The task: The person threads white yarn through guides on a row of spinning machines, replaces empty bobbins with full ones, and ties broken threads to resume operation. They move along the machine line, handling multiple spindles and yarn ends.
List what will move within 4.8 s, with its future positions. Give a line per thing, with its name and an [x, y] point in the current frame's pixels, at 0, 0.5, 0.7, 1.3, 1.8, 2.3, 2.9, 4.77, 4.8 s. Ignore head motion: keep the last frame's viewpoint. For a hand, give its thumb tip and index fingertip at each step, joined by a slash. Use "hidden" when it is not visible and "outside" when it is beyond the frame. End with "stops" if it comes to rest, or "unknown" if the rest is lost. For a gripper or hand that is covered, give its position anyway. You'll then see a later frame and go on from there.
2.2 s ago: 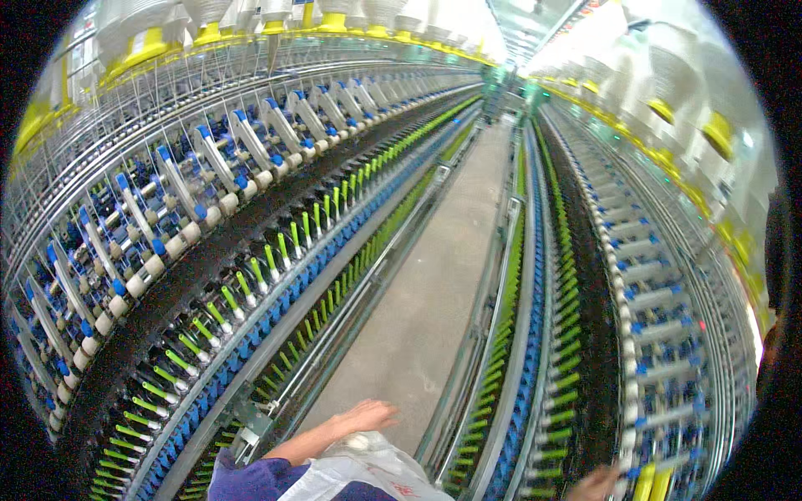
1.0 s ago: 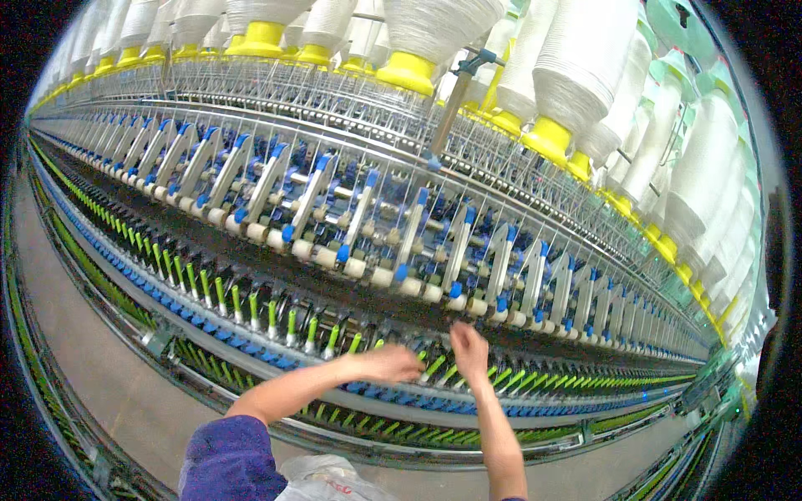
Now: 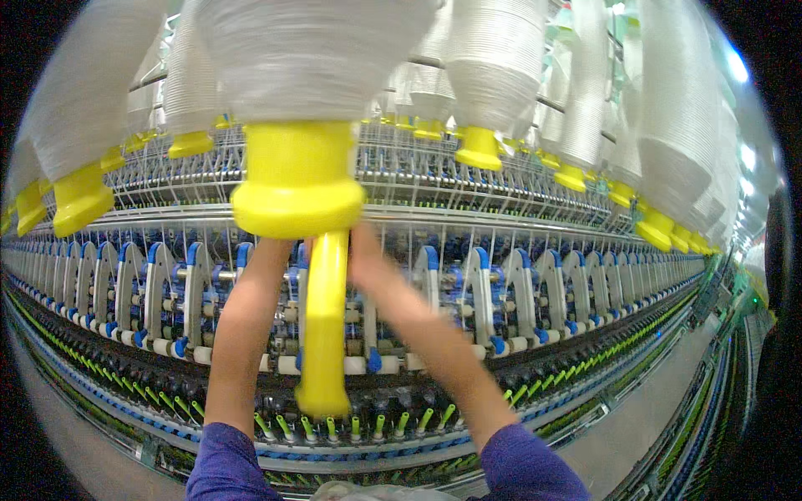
yellow bobbin tube: [326, 294] [518, 383] [539, 393] [579, 419] [586, 415] [587, 413] [518, 315] [514, 325] [514, 325]
white roving remnant: hidden [545, 334] [570, 335] [624, 386] [641, 382] [658, 362] [638, 365] hidden hidden
full white roving bobbin: hidden hidden hidden hidden hidden hidden hidden [193, 296] [209, 302]
left hand: [303, 169]/[329, 164] [426, 406]/[430, 395] [471, 460]/[473, 450] [492, 496]/[509, 475] [506, 484]/[522, 459] [505, 452]/[514, 430] [519, 326]/[506, 305] [233, 404]/[216, 400] [202, 394]/[191, 388]
right hand: [339, 203]/[317, 203] [514, 384]/[495, 340] [565, 372]/[549, 328] [665, 380]/[639, 358] [676, 397]/[665, 342] [662, 367]/[675, 348] [626, 361]/[640, 357] [281, 408]/[316, 372] [298, 412]/[333, 377]

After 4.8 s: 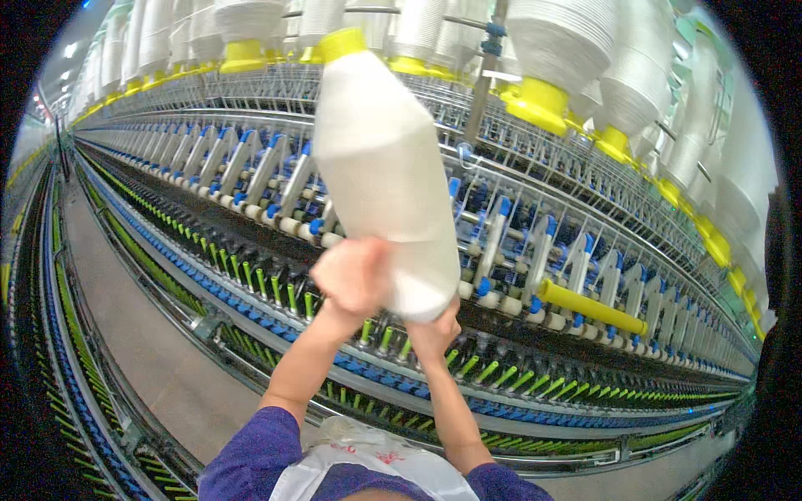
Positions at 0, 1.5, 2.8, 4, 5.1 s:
full white roving bobbin: [388, 182] [527, 23] hidden hidden hidden
white roving strand: hidden hidden [480, 203] [379, 245] [444, 248]
left hand: [378, 232]/[374, 223] [532, 52]/[537, 60] [479, 209]/[481, 217] [310, 234]/[301, 241] [433, 277]/[423, 284]
right hand: [405, 305]/[446, 286] [522, 105]/[518, 100] [482, 195]/[480, 201] [454, 224]/[460, 230] [449, 231]/[456, 235]

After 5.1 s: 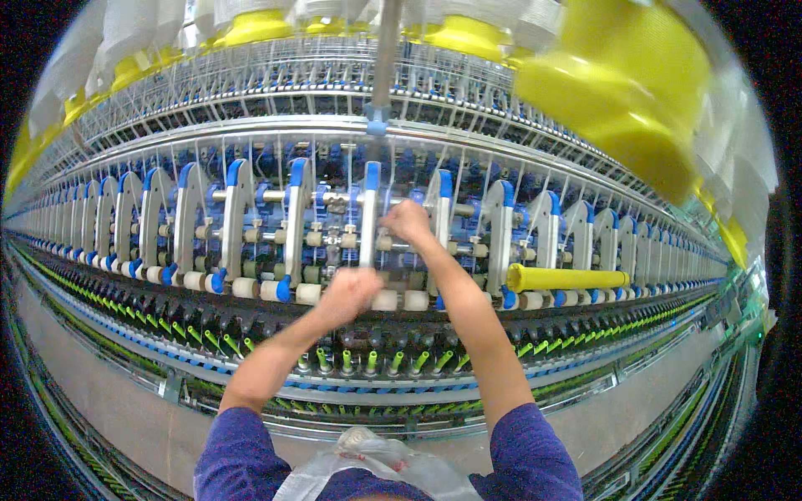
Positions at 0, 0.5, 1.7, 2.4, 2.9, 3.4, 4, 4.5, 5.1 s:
yellow bobbin tube: hidden hidden [748, 241] [745, 241] [729, 233] [718, 295] [719, 307] [719, 305] [716, 313]
white roving remnant: hidden hidden hidden hidden hidden [721, 280] [730, 301] [731, 291] [729, 302]
left hand: [376, 295]/[367, 305] [421, 473]/[416, 473] [686, 365]/[683, 363] [708, 206]/[706, 202] [710, 238]/[708, 232] [705, 321]/[703, 313] [703, 332]/[703, 322] [708, 334]/[708, 325] [701, 341]/[700, 336]
right hand: [380, 222]/[389, 223] [465, 408]/[466, 382] [658, 412]/[653, 416] [747, 251]/[744, 242] [751, 246]/[747, 239] [731, 309]/[727, 291] [737, 301]/[735, 285] [732, 308]/[728, 285] [734, 310]/[734, 287]

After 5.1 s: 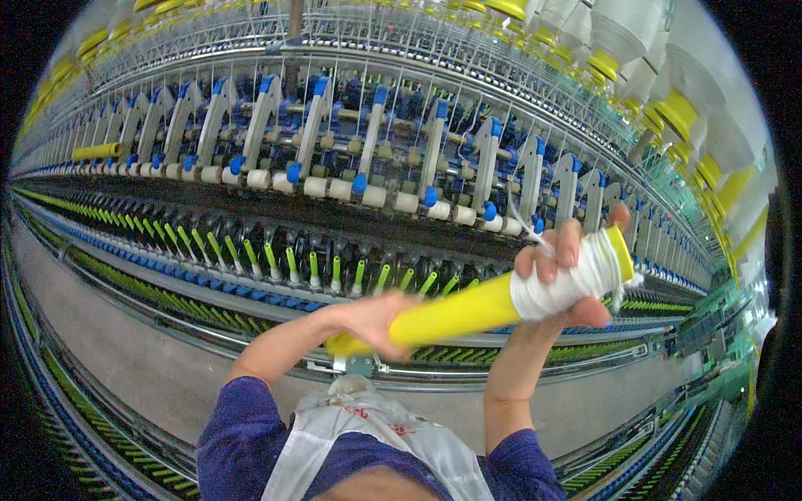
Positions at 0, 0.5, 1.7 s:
yellow bobbin tube: [482, 307] [472, 303] [317, 157]
white roving remnant: [566, 278] [566, 253] [424, 241]
left hand: [409, 377]/[423, 361] [408, 365]/[425, 342] [431, 214]/[441, 217]
right hand: [605, 336]/[622, 212] [585, 268]/[614, 222] [433, 256]/[431, 228]

